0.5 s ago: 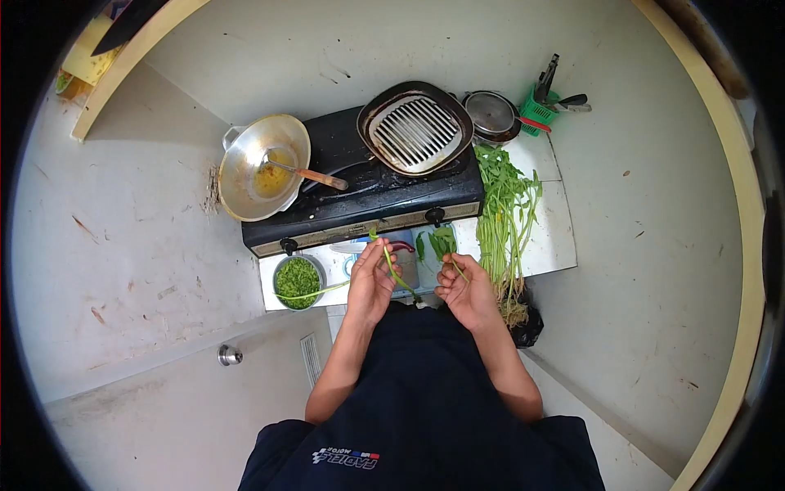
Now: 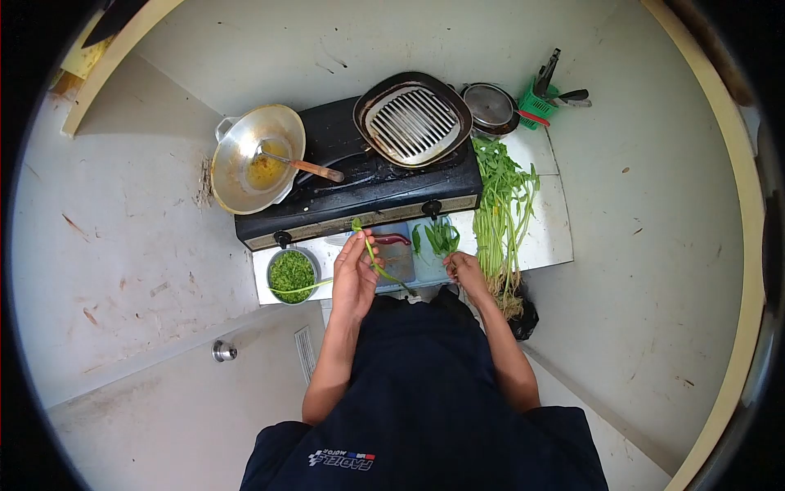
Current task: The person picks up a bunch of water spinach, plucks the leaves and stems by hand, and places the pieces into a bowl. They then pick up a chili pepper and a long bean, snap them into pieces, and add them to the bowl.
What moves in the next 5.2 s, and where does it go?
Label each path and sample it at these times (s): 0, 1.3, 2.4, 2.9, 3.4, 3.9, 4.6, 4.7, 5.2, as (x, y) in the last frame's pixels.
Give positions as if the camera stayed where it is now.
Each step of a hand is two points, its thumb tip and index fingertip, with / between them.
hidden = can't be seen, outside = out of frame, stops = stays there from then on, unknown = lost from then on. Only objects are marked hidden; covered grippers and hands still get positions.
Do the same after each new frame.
thick water spinach stalk: (375, 265) (415, 273) (459, 295) (403, 270) (362, 262) (363, 267) (350, 261) (349, 262) (347, 254)
left hand: (360, 236)/(369, 232) (408, 252)/(415, 245) (457, 269)/(463, 268) (415, 239)/(421, 238) (390, 223)/(394, 223) (392, 241)/(391, 239) (366, 219)/(366, 219) (365, 222)/(365, 223) (350, 207)/(354, 210)
right hand: (452, 255)/(445, 264) (455, 264)/(454, 264) (499, 268)/(499, 248) (439, 249)/(438, 232) (403, 227)/(404, 217) (405, 246)/(406, 240) (433, 258)/(432, 255) (430, 255)/(429, 251) (423, 270)/(425, 253)

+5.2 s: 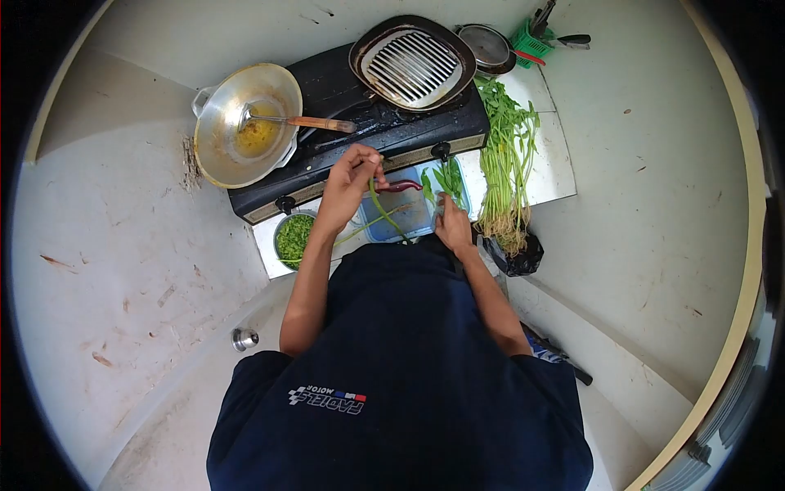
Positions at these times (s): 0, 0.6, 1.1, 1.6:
thick water spinach stalk: (380, 209) (366, 176) (307, 221) (322, 239)
thin bare water spinach stem: (352, 234) (352, 234) (333, 244) (332, 245)
left hand: (377, 158)/(380, 160) (300, 157)/(305, 160) (231, 237)/(232, 234) (258, 264)/(253, 259)
right hand: (440, 214)/(441, 196) (407, 235)/(403, 224) (392, 215)/(389, 210) (392, 214)/(385, 209)

